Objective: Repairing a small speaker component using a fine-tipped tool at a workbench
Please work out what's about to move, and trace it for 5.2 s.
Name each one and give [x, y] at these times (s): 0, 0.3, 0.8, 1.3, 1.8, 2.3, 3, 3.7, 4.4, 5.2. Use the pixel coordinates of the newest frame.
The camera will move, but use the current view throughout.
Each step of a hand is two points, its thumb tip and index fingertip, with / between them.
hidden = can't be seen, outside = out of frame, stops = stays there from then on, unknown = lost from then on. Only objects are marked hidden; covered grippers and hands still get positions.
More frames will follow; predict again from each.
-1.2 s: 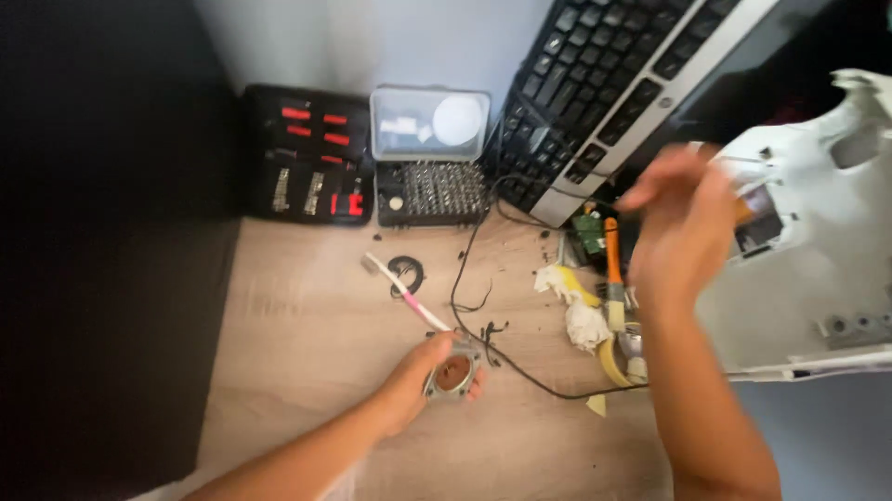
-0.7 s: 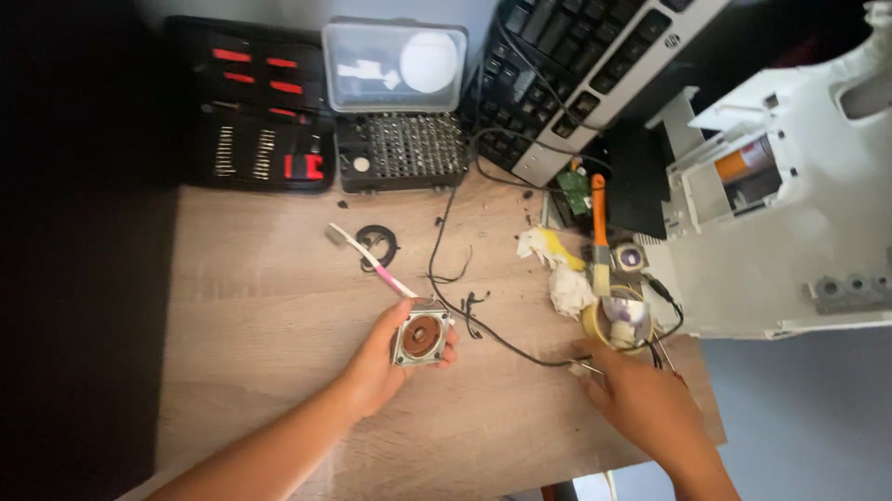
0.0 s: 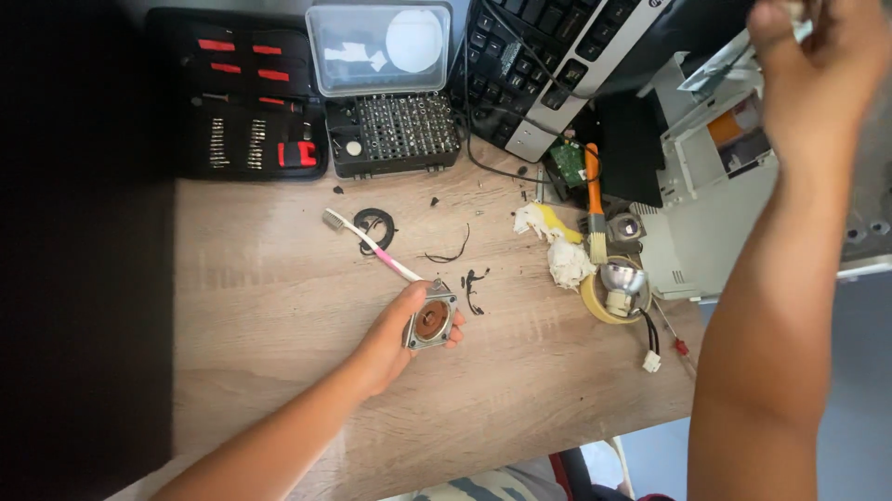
thin metal fine-tipped tool: [734, 61] [662, 45] [628, 186] [535, 308] [496, 316] [486, 318] [522, 322] [505, 295] [499, 301] [500, 306]
long black cable: [477, 161] [476, 164] [435, 244] stops
left hand: [423, 290]/[443, 298] [424, 292]/[441, 300] [427, 294]/[443, 296] [402, 278]/[438, 288] [403, 273]/[444, 300] [404, 274]/[453, 291] [417, 280]/[463, 301] [427, 286]/[454, 284] stops
right hand: [760, 7]/outside [638, 70]/[644, 60] [615, 206]/[611, 146] [504, 282]/[470, 290] [466, 303]/[462, 287] [459, 311]/[449, 297] [472, 313]/[463, 303] [461, 298]/[451, 291] [447, 297]/[440, 294] [445, 305]/[434, 300]

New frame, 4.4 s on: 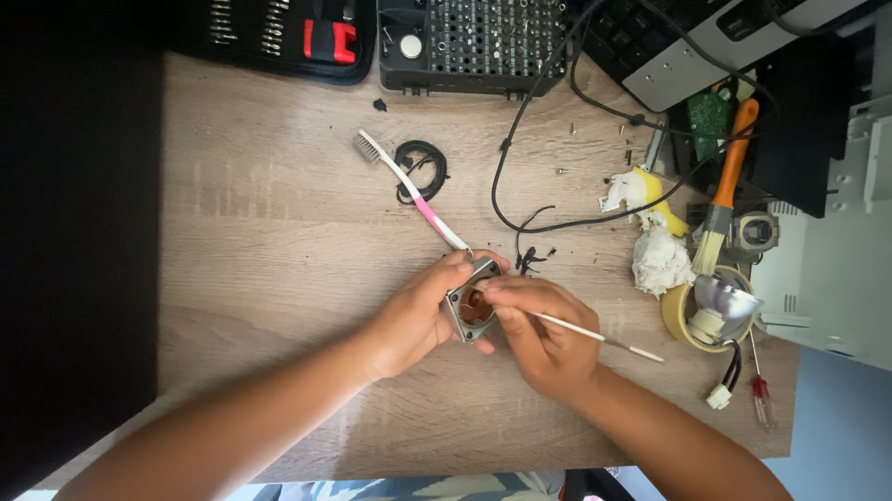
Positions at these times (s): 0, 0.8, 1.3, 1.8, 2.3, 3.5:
small square speaker with brown center: [474, 301] [474, 302] [471, 303] [473, 303] [474, 306] [467, 324]
thin metal fine-tipped tool: [571, 326] [572, 335] [564, 343] [566, 339] [562, 326] [532, 413]
left hand: [469, 267]/[502, 259] [468, 266]/[503, 258] [468, 268]/[503, 259] [469, 267]/[507, 261] [472, 267]/[509, 260] [475, 295]/[508, 307]
right hand: [501, 301]/[493, 295] [496, 312]/[483, 303] [492, 318]/[478, 307] [489, 326]/[478, 318] [490, 331]/[477, 325] [481, 378]/[458, 372]

